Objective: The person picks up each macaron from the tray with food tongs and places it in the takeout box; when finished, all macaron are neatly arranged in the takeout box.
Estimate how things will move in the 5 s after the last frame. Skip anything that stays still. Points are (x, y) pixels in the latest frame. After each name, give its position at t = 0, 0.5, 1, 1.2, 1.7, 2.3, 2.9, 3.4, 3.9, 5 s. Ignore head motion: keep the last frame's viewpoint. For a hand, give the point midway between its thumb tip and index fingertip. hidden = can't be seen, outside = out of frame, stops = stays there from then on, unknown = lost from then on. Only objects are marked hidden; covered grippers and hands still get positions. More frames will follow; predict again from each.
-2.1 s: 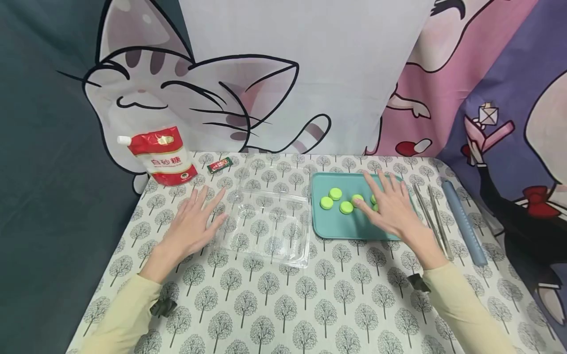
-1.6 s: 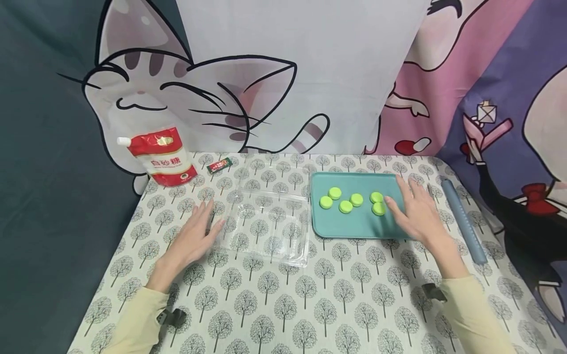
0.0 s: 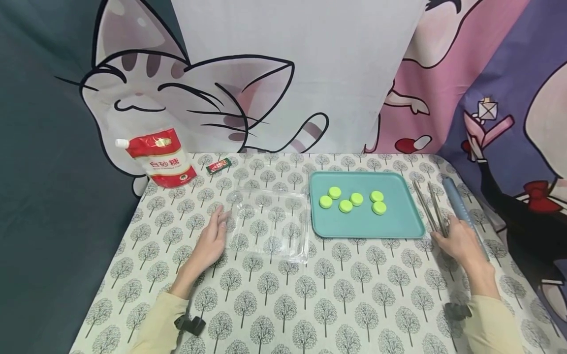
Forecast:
metal food tongs: (434, 214) (437, 216) (438, 214) (437, 213) (424, 218) (415, 228) (414, 227) (397, 214) (360, 202) (282, 205)
green macaron: (379, 207) (379, 207) (379, 207) (379, 207) (379, 207) (379, 207) (380, 205) (357, 192) (322, 184) (249, 202)
right hand: (446, 225) (447, 227) (451, 227) (450, 227) (441, 233) (433, 242) (437, 242) (414, 227) (378, 214) (295, 210)

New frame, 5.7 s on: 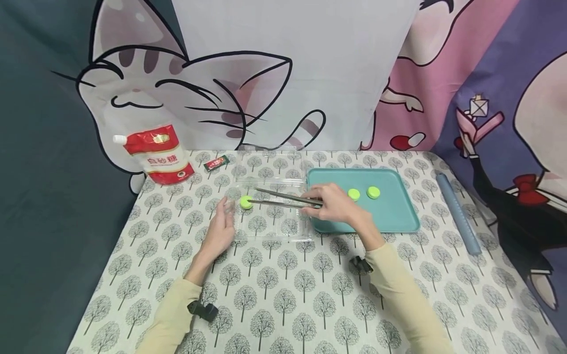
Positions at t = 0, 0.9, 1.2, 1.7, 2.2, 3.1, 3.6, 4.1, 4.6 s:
metal food tongs: (287, 200) (365, 191) (385, 193) (405, 204) (403, 210) (401, 202) (380, 196) (345, 194) (316, 199)
green macaron: (373, 192) (373, 192) (373, 192) (373, 192) (374, 191) (368, 177) (342, 173) (306, 176) (279, 189)
right hand: (302, 206) (378, 204) (397, 206) (419, 218) (417, 222) (415, 215) (394, 209) (359, 205) (329, 208)

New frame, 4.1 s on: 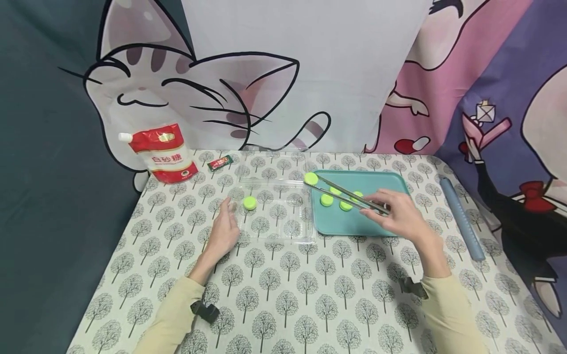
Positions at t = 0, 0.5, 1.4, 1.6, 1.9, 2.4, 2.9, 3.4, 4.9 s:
metal food tongs: (350, 197) (320, 201) (308, 205) (307, 205) (312, 204) (355, 196) (385, 207) (389, 215) (333, 203)
green macaron: (311, 178) (283, 190) (274, 202) stops
green macaron: (357, 196) (357, 196) (357, 196) (357, 196) (357, 196) (357, 196) (357, 196) (358, 197) (298, 197)
right hand: (363, 208) (333, 210) (316, 212) (317, 212) (326, 212) (368, 208) (398, 219) (402, 226) (347, 213)

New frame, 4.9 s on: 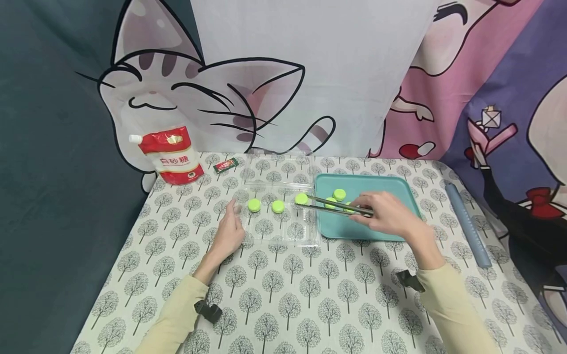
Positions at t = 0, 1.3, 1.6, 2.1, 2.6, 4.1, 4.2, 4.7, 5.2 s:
metal food tongs: (337, 206) (330, 202) (351, 197) (381, 208) (386, 222) (320, 210) (312, 213) (292, 223) (286, 224)
green macaron: (349, 208) (349, 208) (349, 208) (349, 208) (350, 208) (281, 203) (273, 209) (256, 223) (251, 225)
right hand: (351, 215) (343, 209) (365, 207) (395, 220) (401, 233) (335, 220) (327, 222) (304, 228) (298, 230)

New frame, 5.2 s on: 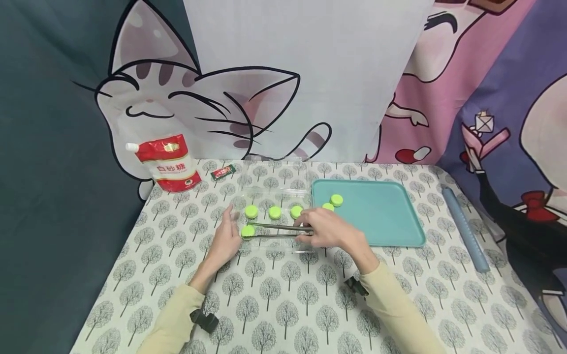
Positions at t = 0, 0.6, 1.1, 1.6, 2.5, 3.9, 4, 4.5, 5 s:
metal food tongs: (283, 230) (315, 211) (351, 204) (364, 214) (366, 220) (311, 228) (309, 230) (307, 232) (319, 221)
green macaron: (328, 206) (328, 206) (328, 206) (328, 206) (331, 204) (275, 225) (274, 228) (273, 232) (273, 232)
right hand: (295, 235) (327, 223) (364, 216) (376, 227) (379, 231) (325, 236) (324, 237) (321, 240) (334, 231)

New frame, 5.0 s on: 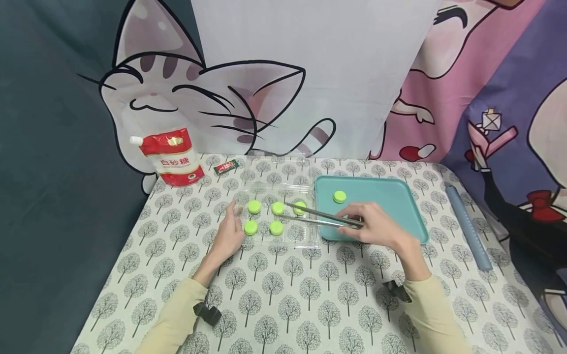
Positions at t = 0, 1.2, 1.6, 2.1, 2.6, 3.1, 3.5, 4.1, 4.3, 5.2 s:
metal food tongs: (322, 217) (373, 213) (375, 210) (355, 215) (334, 223) (329, 223) (331, 223) (355, 207) (372, 201) (440, 219)
green macaron: (339, 197) (340, 197) (340, 192) (313, 202) (298, 222) (297, 227) stops
right hand: (338, 228) (385, 223) (387, 221) (369, 225) (349, 229) (342, 228) (343, 227) (369, 217) (385, 214) (449, 233)

